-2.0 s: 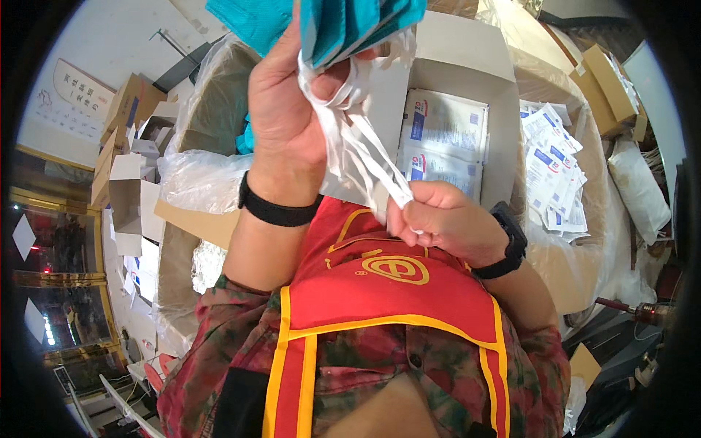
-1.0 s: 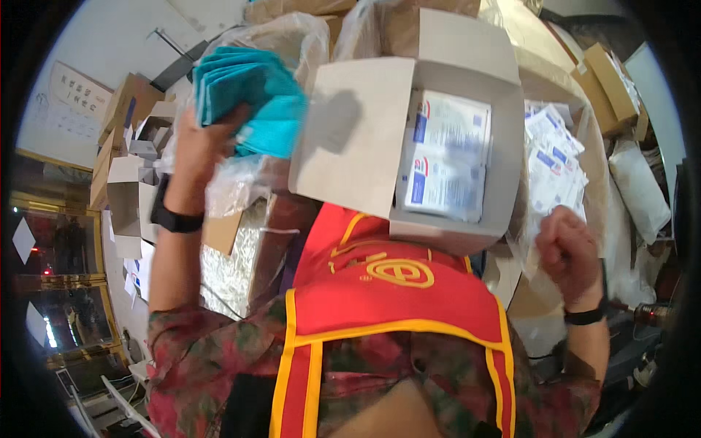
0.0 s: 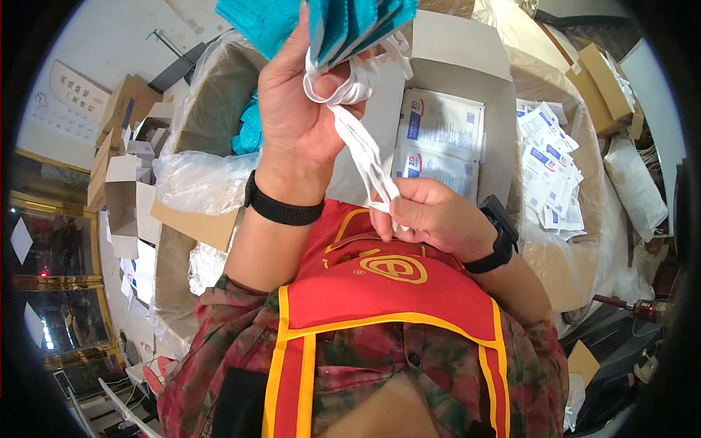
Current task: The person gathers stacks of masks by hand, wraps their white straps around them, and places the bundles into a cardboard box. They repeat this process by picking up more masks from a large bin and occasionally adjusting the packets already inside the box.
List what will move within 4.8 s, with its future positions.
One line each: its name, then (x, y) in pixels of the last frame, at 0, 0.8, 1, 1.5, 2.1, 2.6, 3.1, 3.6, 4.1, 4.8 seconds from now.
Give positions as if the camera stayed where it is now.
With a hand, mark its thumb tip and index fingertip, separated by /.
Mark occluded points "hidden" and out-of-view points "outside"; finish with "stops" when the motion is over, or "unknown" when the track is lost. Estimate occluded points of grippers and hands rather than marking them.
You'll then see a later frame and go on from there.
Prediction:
stack of teal masks: (329, 24) (353, 212) (308, 137) (321, 138) (365, 165) (428, 182) (422, 158) (471, 109) (432, 112) (428, 222)
bunch of white mask straps: hidden hidden hidden hidden hidden hidden hidden (386, 146) (395, 181) (411, 245)
left hand: (302, 28)/(344, 10) (331, 195)/(341, 163) (263, 130)/(271, 103) (301, 135)/(298, 106) (354, 156)/(347, 129) (413, 180)/(417, 143) (414, 163)/(422, 128) (346, 136)/(361, 84) (384, 128)/(420, 105) (406, 262)/(406, 229)
right hand: (389, 189)/(381, 218) (467, 258)/(466, 283) (503, 290)/(499, 312) (492, 297)/(488, 297) (496, 281)/(488, 275) (464, 190)/(456, 140) (469, 154)/(451, 104) (490, 91)/(479, 71) (464, 131)/(442, 121) (415, 277)/(405, 259)

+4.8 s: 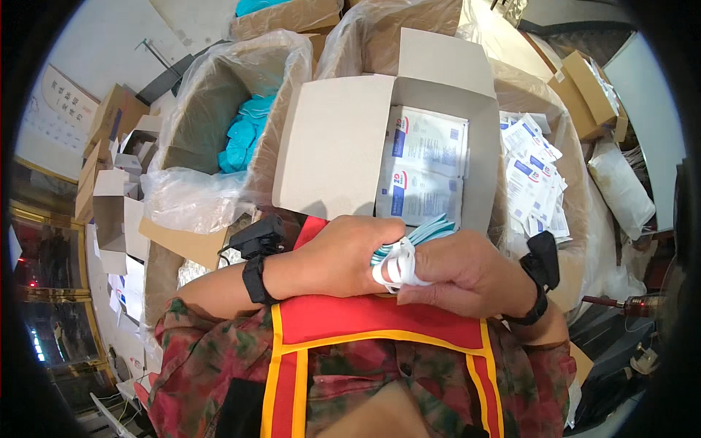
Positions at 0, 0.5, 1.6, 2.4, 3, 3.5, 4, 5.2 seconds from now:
stack of teal masks: (414, 241) (366, 290) (375, 123) (351, 290) (342, 133) (361, 131) (339, 256) (394, 167)
bunch of white mask straps: (399, 265) (437, 341) (372, 204) (477, 383) (476, 191) (408, 228) (515, 344) (433, 223)
left hand: (394, 280)/(393, 248) (321, 325)/(326, 317) (341, 148)/(347, 142) (307, 322)/(307, 315) (308, 173)/(309, 158) (336, 163)/(341, 143) (295, 267)/(299, 249) (364, 175)/(376, 165)
right hand: (404, 296)/(394, 280) (459, 353)/(479, 341) (385, 214)/(366, 201) (488, 392)/(479, 395) (465, 177)/(458, 166) (397, 252)/(379, 238) (549, 324)/(520, 316) (439, 187)/(407, 189)

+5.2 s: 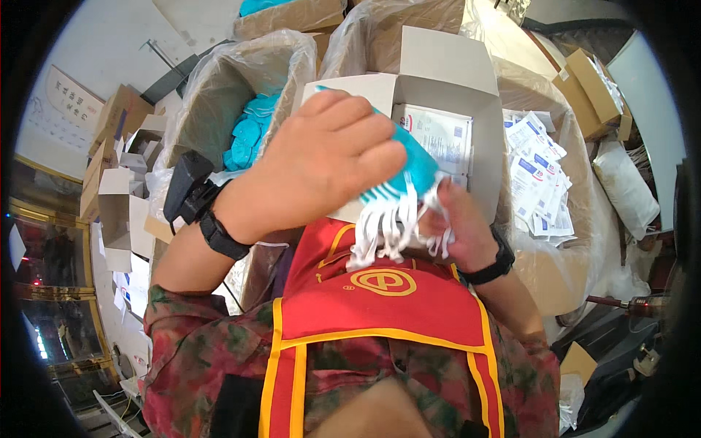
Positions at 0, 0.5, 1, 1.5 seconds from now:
stack of teal masks: (396, 162) (385, 227) (258, 169) (370, 137)
bunch of white mask straps: (436, 219) (448, 242) (575, 298) (419, 172)
left hand: (367, 170)/(378, 160) (381, 247)/(397, 217) (263, 228)/(255, 209) (335, 155)/(344, 149)
right hand: (442, 183)/(410, 185) (423, 263)/(417, 242) (565, 312)/(547, 304) (407, 182)/(394, 163)

